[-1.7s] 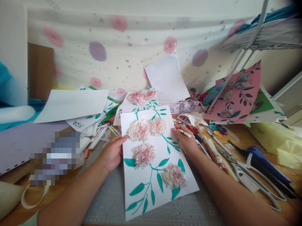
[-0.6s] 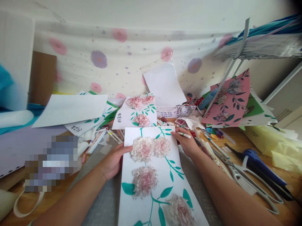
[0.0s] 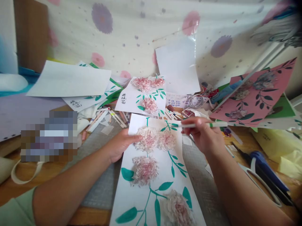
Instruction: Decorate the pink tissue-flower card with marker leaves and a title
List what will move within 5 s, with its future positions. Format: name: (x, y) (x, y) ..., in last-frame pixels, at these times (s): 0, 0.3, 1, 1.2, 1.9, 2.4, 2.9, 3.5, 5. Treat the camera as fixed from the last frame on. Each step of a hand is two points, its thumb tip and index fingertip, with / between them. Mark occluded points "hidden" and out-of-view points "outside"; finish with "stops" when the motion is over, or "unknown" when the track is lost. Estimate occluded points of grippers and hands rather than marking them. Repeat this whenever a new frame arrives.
white card with pink tissue flowers and green leaves: (157, 169) (154, 165) (156, 157) (156, 159) (159, 168) stops
green marker with white barrel: (201, 125) (177, 156) (177, 158) (183, 156) (190, 151) (184, 164) (180, 167) (186, 157) (178, 154)
left hand: (147, 139)/(147, 134) (146, 138)/(147, 134) (145, 136)/(144, 135) (145, 136)/(145, 134) (158, 173)/(164, 162) (157, 166)/(159, 168) (155, 164)/(156, 167) (154, 163)/(161, 167) (152, 162)/(156, 169)
right hand: (197, 120)/(186, 123) (169, 157)/(172, 156) (172, 158)/(173, 160) (178, 153)/(181, 158) (187, 142)/(189, 151) (175, 162)/(185, 168) (171, 166)/(183, 172) (178, 153)/(190, 160) (171, 151)/(180, 158)

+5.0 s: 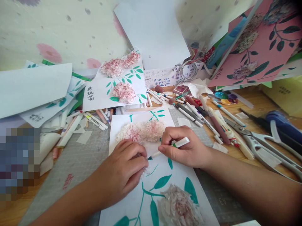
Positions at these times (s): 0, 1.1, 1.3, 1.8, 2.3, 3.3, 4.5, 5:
green marker with white barrel: (168, 149) (175, 153) (178, 150) (168, 153) (170, 151) (167, 151) stops
right hand: (158, 147)/(172, 153) (165, 151)/(183, 156) (169, 147)/(184, 152) (158, 152)/(174, 158) (161, 148)/(176, 153) (160, 150)/(174, 155) (159, 150)/(175, 155) (158, 150)/(173, 156)

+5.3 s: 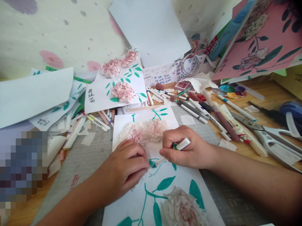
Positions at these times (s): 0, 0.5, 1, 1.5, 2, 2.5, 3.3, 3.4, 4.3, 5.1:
green marker with white barrel: (171, 153) (170, 154) (171, 151) (172, 153) (171, 148) (170, 148) (173, 147) (174, 146) (175, 147) (173, 149)
right hand: (161, 151)/(177, 156) (161, 154)/(178, 157) (161, 150)/(178, 155) (162, 151)/(179, 154) (163, 147)/(180, 151) (162, 144)/(177, 150) (163, 144)/(180, 148) (163, 143)/(180, 148) (166, 143)/(183, 150) (164, 146)/(181, 152)

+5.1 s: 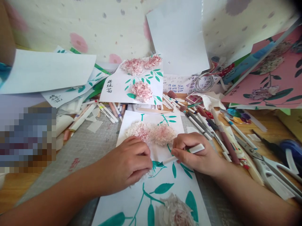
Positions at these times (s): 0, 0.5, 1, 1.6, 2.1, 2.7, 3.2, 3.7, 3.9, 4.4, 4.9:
green marker with white barrel: (181, 156) (187, 155) (178, 156) (182, 158) (179, 163) (180, 161) (177, 165) (176, 168) (177, 167) (179, 170) (181, 167)
right hand: (173, 151)/(188, 160) (176, 149)/(192, 156) (171, 152)/(185, 161) (171, 155)/(188, 163) (169, 159)/(186, 168) (169, 160)/(184, 169) (166, 166)/(180, 175) (166, 166)/(180, 176) (166, 166)/(181, 176) (167, 166)/(182, 176) (170, 163)/(186, 172)

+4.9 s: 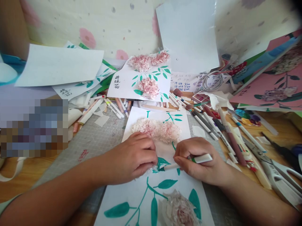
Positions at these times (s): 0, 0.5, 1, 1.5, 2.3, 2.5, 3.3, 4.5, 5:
green marker with white barrel: (186, 163) (186, 163) (190, 157) (188, 155) (187, 157) (188, 158) (189, 159) (189, 156) (188, 154)
left hand: (153, 162)/(154, 169) (153, 162)/(154, 169) (152, 162)/(153, 169) (153, 162)/(154, 169) (154, 162)/(154, 169) (153, 164)/(154, 169) (152, 163)/(153, 169) (149, 156)/(152, 166) (149, 158)/(151, 167)
right hand: (175, 159)/(191, 169) (175, 158)/(192, 169) (178, 152)/(194, 164) (176, 151)/(191, 164) (176, 151)/(190, 164) (177, 152)/(192, 166) (179, 151)/(196, 163) (177, 152)/(193, 165) (179, 148)/(195, 161)

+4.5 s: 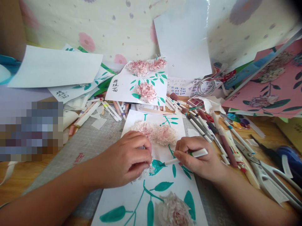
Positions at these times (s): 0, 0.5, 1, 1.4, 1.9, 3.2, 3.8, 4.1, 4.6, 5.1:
green marker with white barrel: (184, 158) (183, 156) (180, 159) (181, 158) (181, 160) (187, 157) (180, 161) (175, 167) (177, 168) (179, 168)
right hand: (173, 154)/(188, 166) (175, 151)/(189, 163) (171, 154)/(184, 165) (171, 154)/(185, 165) (171, 156)/(186, 168) (175, 151)/(190, 162) (171, 158)/(185, 168) (164, 165)/(177, 176) (166, 165)/(181, 176) (169, 164)/(184, 174)

